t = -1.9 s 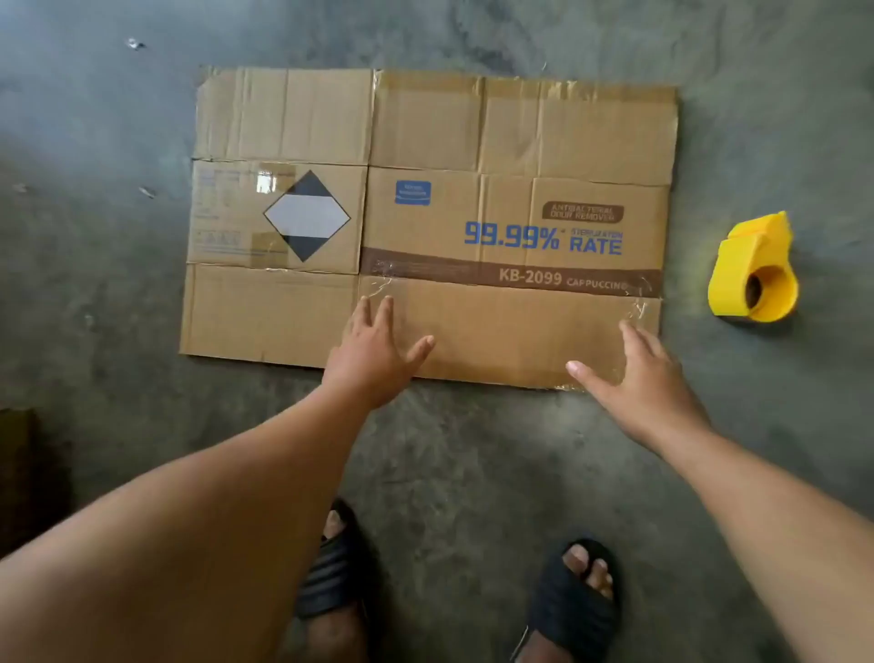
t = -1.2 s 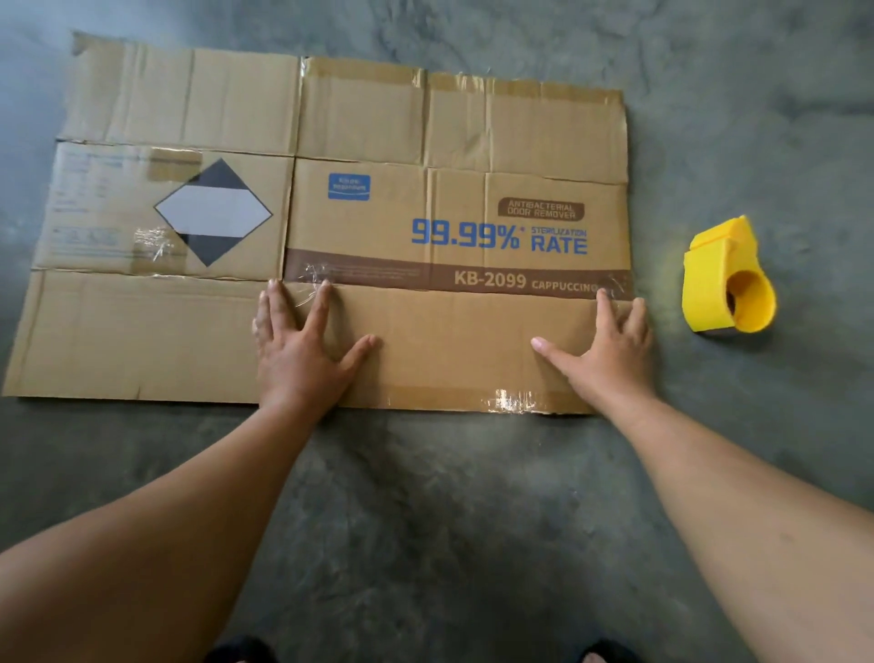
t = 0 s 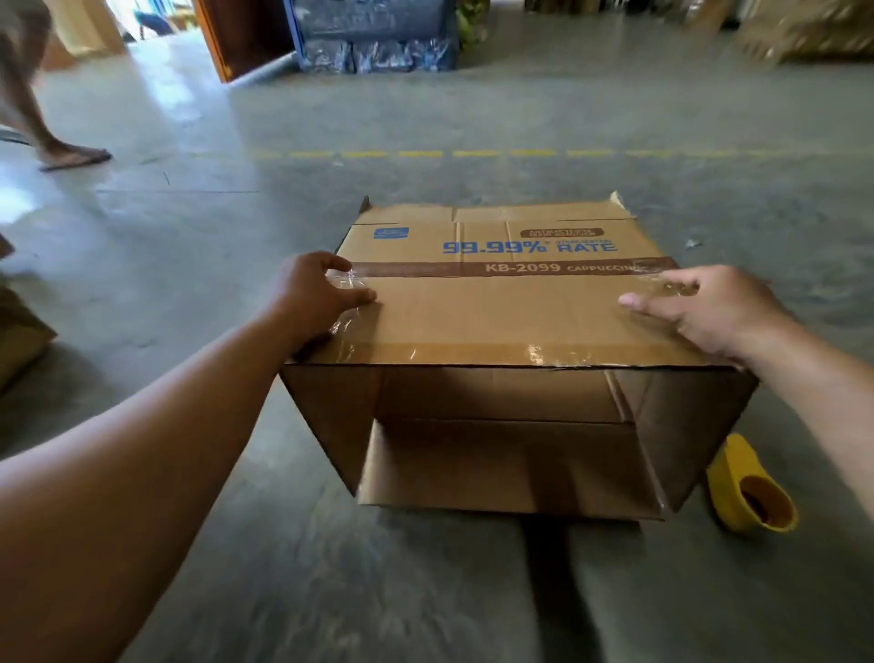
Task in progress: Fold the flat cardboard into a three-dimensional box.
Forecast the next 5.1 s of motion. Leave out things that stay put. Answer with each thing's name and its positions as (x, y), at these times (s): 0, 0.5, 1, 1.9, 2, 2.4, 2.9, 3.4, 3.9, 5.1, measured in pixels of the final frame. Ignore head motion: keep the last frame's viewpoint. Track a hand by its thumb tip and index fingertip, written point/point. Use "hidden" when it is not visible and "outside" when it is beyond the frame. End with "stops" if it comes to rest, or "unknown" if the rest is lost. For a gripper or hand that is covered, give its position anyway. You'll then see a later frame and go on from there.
brown cardboard box: (508, 349) (512, 366) (526, 371) (512, 377) (512, 377) (514, 371) (489, 306) (469, 288) (452, 299) (477, 314)
left hand: (376, 294)/(350, 270) (389, 339)/(369, 313) (404, 361)/(384, 315) (347, 458)/(349, 446) (349, 460)/(351, 449) (332, 424)/(338, 413) (268, 279)/(266, 271) (253, 163)/(232, 158) (256, 197)/(253, 162) (283, 199)/(296, 181)
right hand: (616, 299)/(654, 279) (629, 364)/(663, 329) (661, 374)/(681, 332) (707, 460)/(707, 449) (702, 467)/(705, 457) (703, 442)/(708, 434) (715, 285)/(710, 298) (732, 164)/(749, 199) (691, 192)/(702, 195) (710, 204)/(695, 209)

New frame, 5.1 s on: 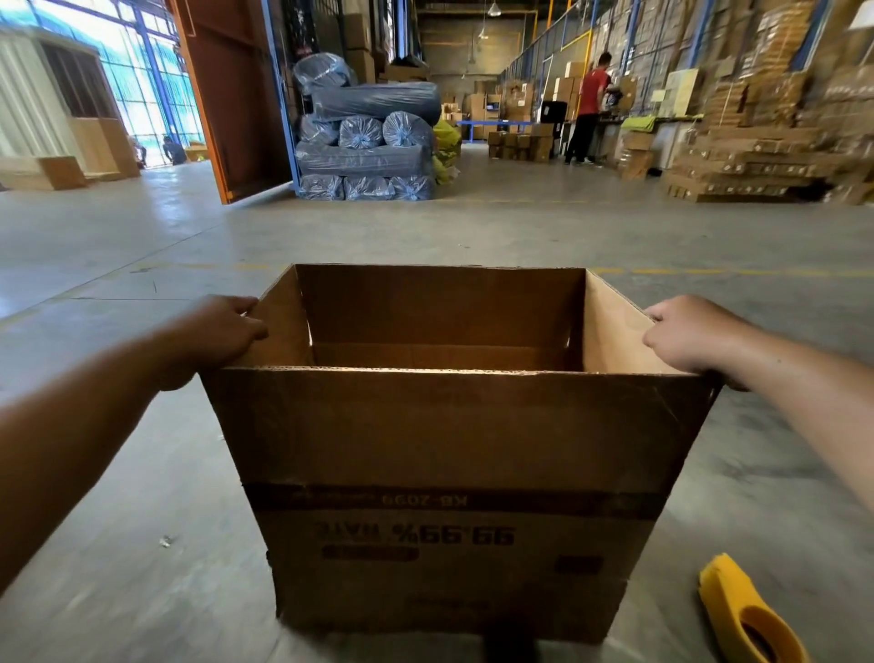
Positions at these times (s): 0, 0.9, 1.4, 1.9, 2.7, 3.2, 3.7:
brown cardboard box: (451, 437) (464, 428) (427, 401) (445, 409) (485, 432) (495, 438) (517, 440)
left hand: (268, 329)/(281, 311) (281, 313)/(277, 312) (296, 321)/(306, 303) (340, 316)/(333, 284) (396, 331)/(341, 291) (487, 313)/(447, 269) (530, 296)/(493, 262)
right hand: (653, 335)/(642, 338) (464, 300)/(490, 259) (388, 293)/(420, 250) (388, 299)/(427, 252) (590, 308)/(631, 266) (572, 324)/(598, 287) (554, 374)/(552, 364)

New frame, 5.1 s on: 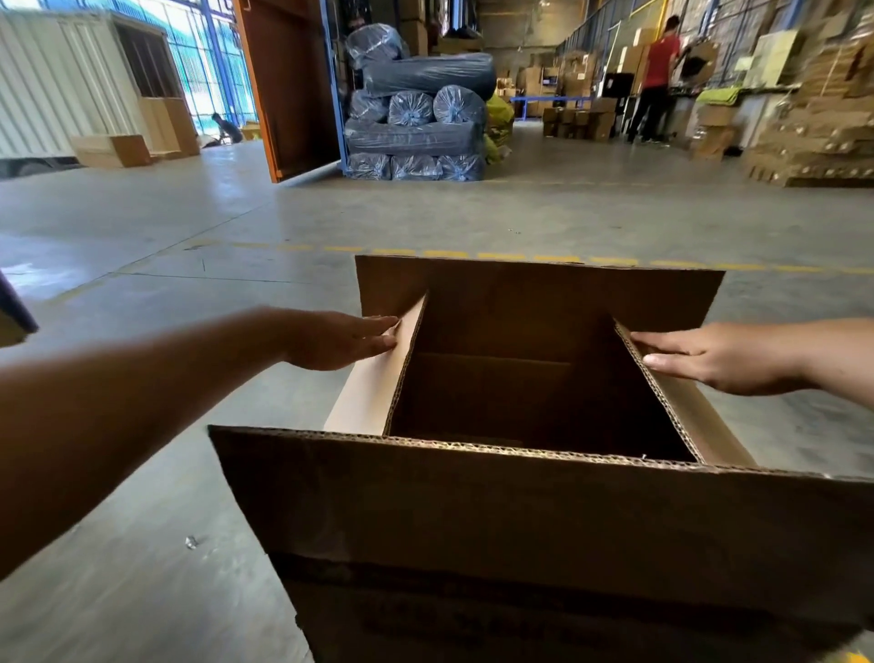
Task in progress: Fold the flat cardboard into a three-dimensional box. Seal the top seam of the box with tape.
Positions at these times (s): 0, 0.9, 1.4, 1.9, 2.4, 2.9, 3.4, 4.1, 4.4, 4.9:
brown cardboard box: (539, 472) (530, 469) (539, 482) (527, 500) (549, 511) (527, 538) (521, 527) stops
yellow tape dispenser: (858, 656) (858, 656) (858, 656) (858, 656) (858, 656) (858, 656) (858, 656) outside outside outside
left hand: (404, 339)/(396, 317) (408, 382)/(394, 339) (400, 295)/(400, 306) (455, 463)/(437, 400) (451, 458)/(418, 360) (448, 452)/(427, 393) (559, 471)/(499, 400) (739, 504)/(667, 421) (737, 503)/(665, 421) (729, 493)/(679, 430)
right hand: (633, 362)/(624, 335) (545, 359)/(488, 299) (479, 402)/(477, 335) (576, 462)/(594, 407) (586, 295)/(618, 246) (602, 458)/(612, 407) (636, 451)/(659, 410) outside outside outside

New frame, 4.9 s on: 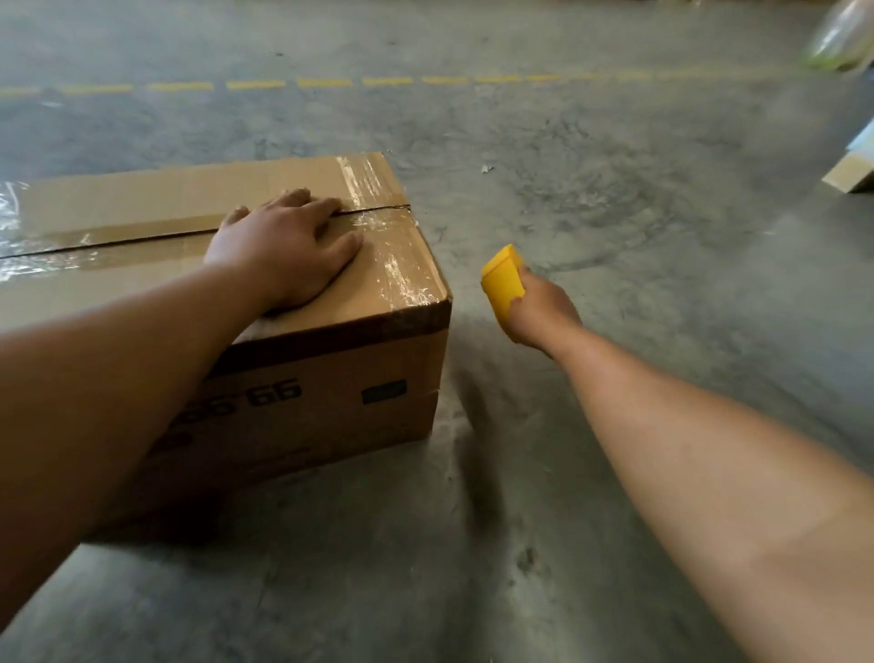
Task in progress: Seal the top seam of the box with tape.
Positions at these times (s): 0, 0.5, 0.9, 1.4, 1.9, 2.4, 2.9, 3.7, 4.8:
yellow tape dispenser: (508, 290) (146, 73) outside outside outside outside outside outside outside
left hand: (364, 230)/(341, 193) (156, 248)/(131, 203) outside outside outside outside outside outside outside
right hand: (514, 297)/(522, 265) (351, 122)/(319, 87) outside outside outside outside outside outside/(6, 146) outside/(1, 150)

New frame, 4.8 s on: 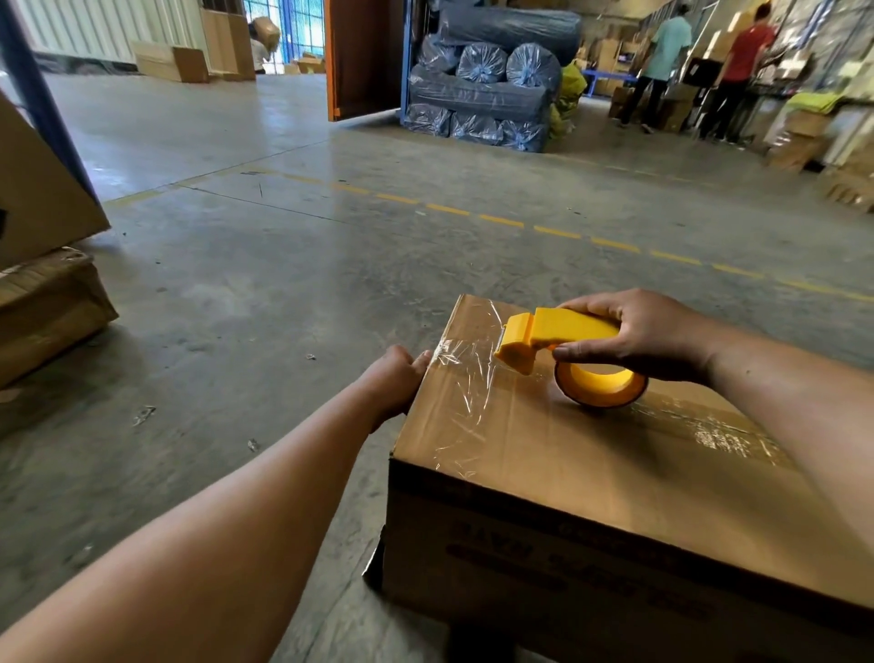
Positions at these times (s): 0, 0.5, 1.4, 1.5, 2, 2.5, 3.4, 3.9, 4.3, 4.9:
yellow tape dispenser: (576, 353) (574, 356) (735, 394) (731, 393) (733, 394) (820, 412) outside (868, 430) outside outside
left hand: (428, 349)/(414, 366) (546, 415)/(497, 319) (574, 423)/(507, 347) (604, 432)/(529, 351) (680, 445)/(597, 357) (685, 444)/(596, 350) (683, 444)/(599, 350) (839, 503)/(724, 382) (836, 501)/(717, 381) (847, 502)/(727, 383)
right hand: (556, 351)/(551, 306) (559, 354)/(549, 305) (729, 394)/(709, 328) (721, 394)/(704, 330) (725, 392)/(711, 329) (817, 409)/(785, 345) outside/(826, 357) (861, 425)/(832, 357) outside outside

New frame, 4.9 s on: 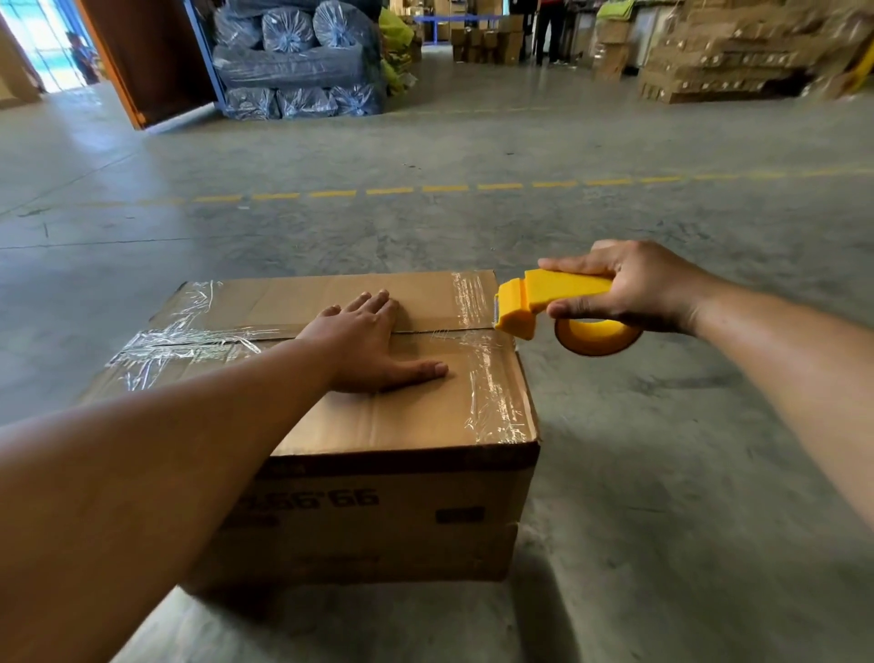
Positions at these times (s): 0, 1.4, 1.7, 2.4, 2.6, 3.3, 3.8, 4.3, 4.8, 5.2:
yellow tape dispenser: (568, 309) (575, 350) (568, 350) (576, 324) (515, 301) (350, 318) (409, 304) (452, 295) (439, 286) (428, 275)
left hand: (442, 366)/(396, 296) (533, 367)/(521, 310) (522, 359)/(517, 312) (506, 348)/(468, 297) (398, 352)/(365, 299) (201, 318)/(211, 308) (358, 284)/(371, 310) (409, 291)/(409, 295) (415, 276)/(418, 280) (432, 263)/(432, 272)
right hand: (555, 305)/(534, 253) (563, 344)/(550, 304) (554, 337)/(542, 306) (551, 323)/(564, 268) (493, 305)/(501, 242) (317, 313)/(347, 251) (376, 291)/(411, 230) (425, 278)/(469, 233) (416, 281)/(478, 232) (401, 272)/(469, 233)

